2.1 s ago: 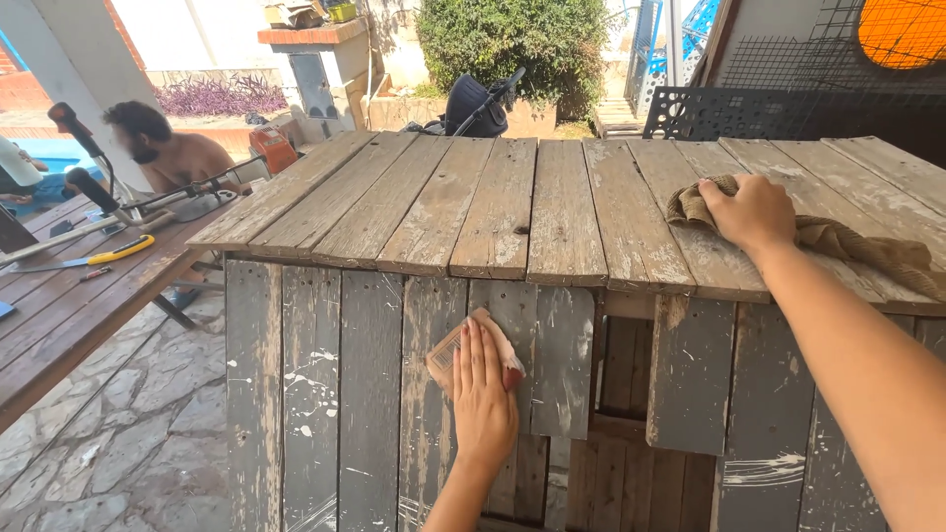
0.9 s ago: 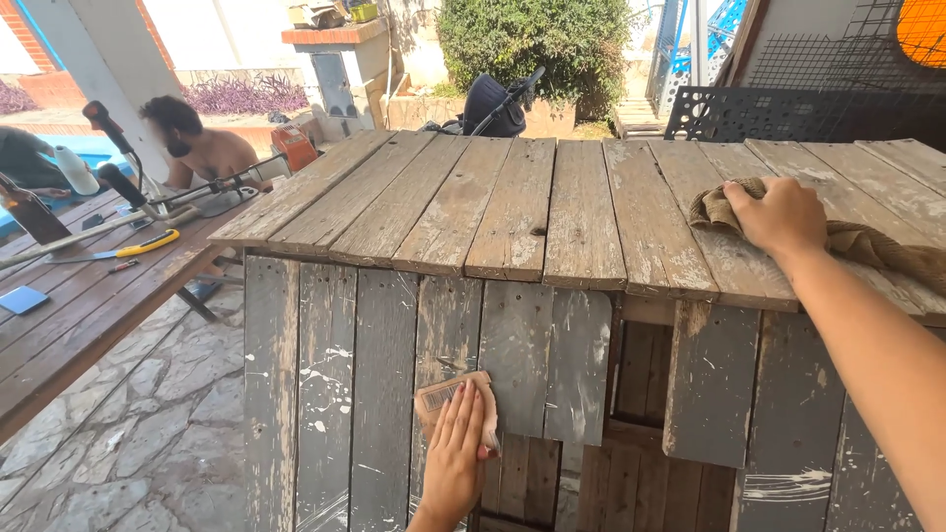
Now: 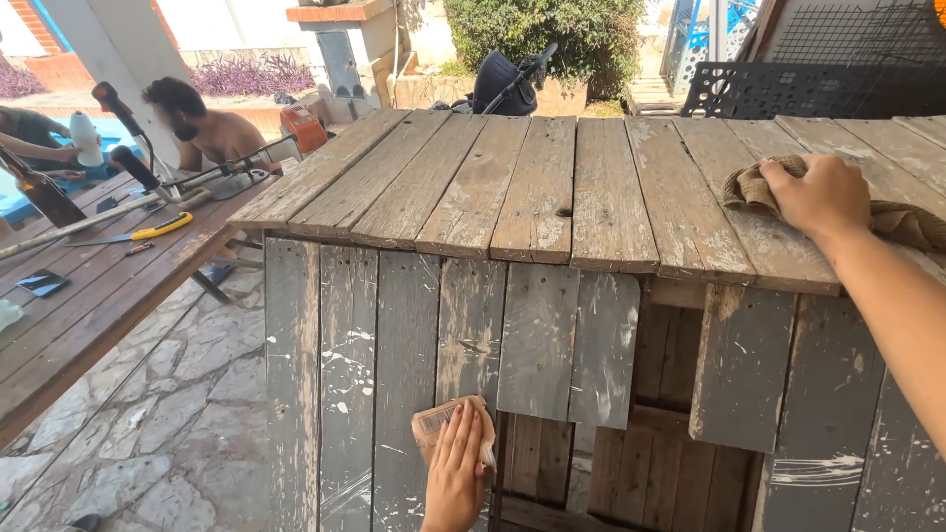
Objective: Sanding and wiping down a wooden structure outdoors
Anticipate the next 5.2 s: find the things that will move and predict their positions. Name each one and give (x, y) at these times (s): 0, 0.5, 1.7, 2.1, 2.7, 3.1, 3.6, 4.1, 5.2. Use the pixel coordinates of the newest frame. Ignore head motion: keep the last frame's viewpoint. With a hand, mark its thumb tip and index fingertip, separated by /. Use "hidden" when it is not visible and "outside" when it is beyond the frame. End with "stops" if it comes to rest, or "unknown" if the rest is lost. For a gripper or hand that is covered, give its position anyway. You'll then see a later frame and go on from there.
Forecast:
tan sandpaper sanding block: (452, 434) outside (538, 320) (538, 324) (539, 380) (536, 371) (528, 327) (529, 321) (565, 368)
left hand: (478, 452)/(476, 410) outside/(459, 521) (576, 330)/(553, 287) (580, 337)/(570, 293) (576, 386)/(561, 344) (571, 382)/(559, 337) (564, 345)/(549, 300) (570, 344)/(555, 299) (606, 380)/(592, 334)

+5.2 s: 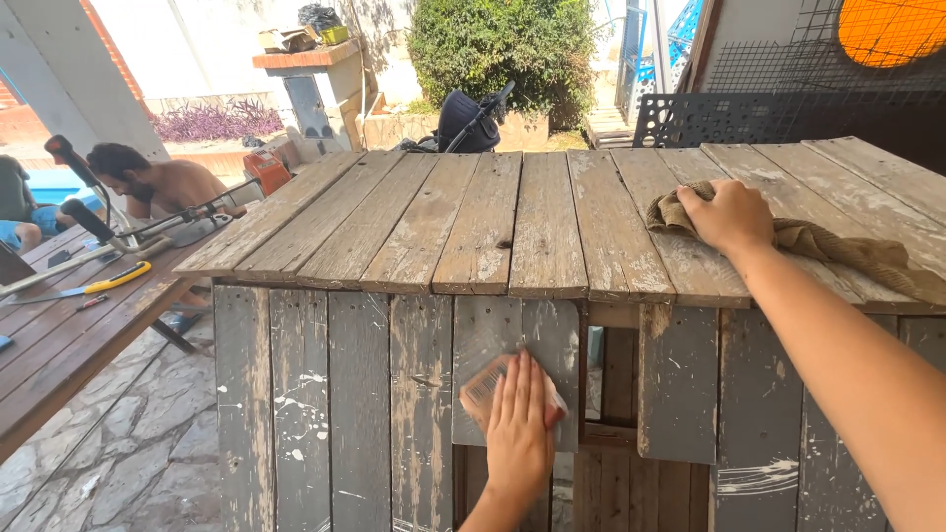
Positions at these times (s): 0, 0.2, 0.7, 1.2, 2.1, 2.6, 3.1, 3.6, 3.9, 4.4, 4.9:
tan sandpaper sanding block: (510, 395) (526, 381) (536, 408) (532, 378) (541, 342) (558, 387) (538, 343) (541, 370) (528, 379) (550, 430) (558, 474)
left hand: (550, 403)/(533, 359) (567, 396)/(556, 352) (573, 436)/(576, 391) (565, 399)/(551, 352) (578, 371)/(569, 323) (584, 405)/(589, 359) (579, 365)/(562, 322) (568, 409)/(565, 358) (558, 410)/(550, 362) (584, 451)/(564, 408) (603, 481)/(575, 439)
right hand: (678, 190)/(710, 221) (677, 190)/(712, 220) (680, 190)/(709, 222) (679, 190)/(711, 220) (679, 190)/(709, 191) (680, 189)/(706, 206) (680, 192)/(712, 222) stops

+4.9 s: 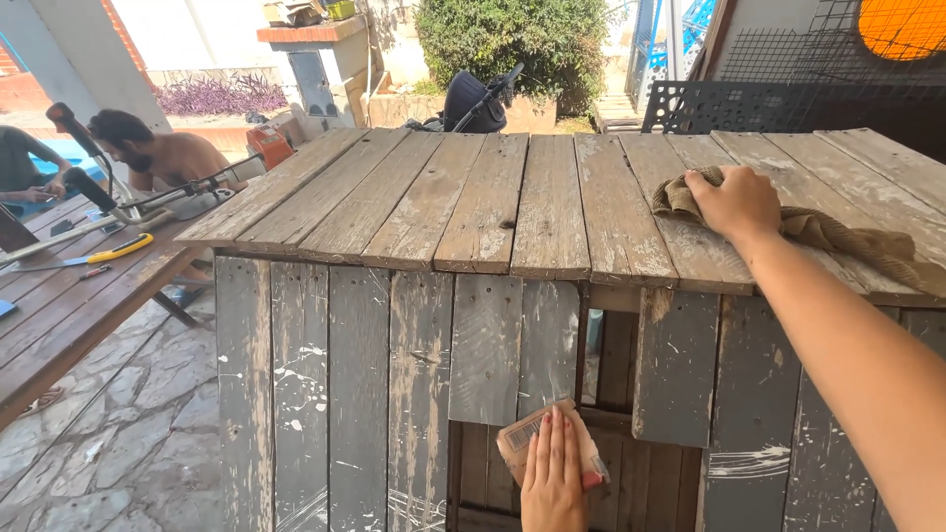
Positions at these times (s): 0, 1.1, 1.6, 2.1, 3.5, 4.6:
tan sandpaper sanding block: (550, 448) (490, 358) (481, 323) (498, 360) (467, 345) hidden
left hand: (594, 456)/(568, 415) (523, 377)/(500, 332) (518, 349)/(504, 305) (537, 371)/(523, 326) (504, 373)/(487, 327) unknown

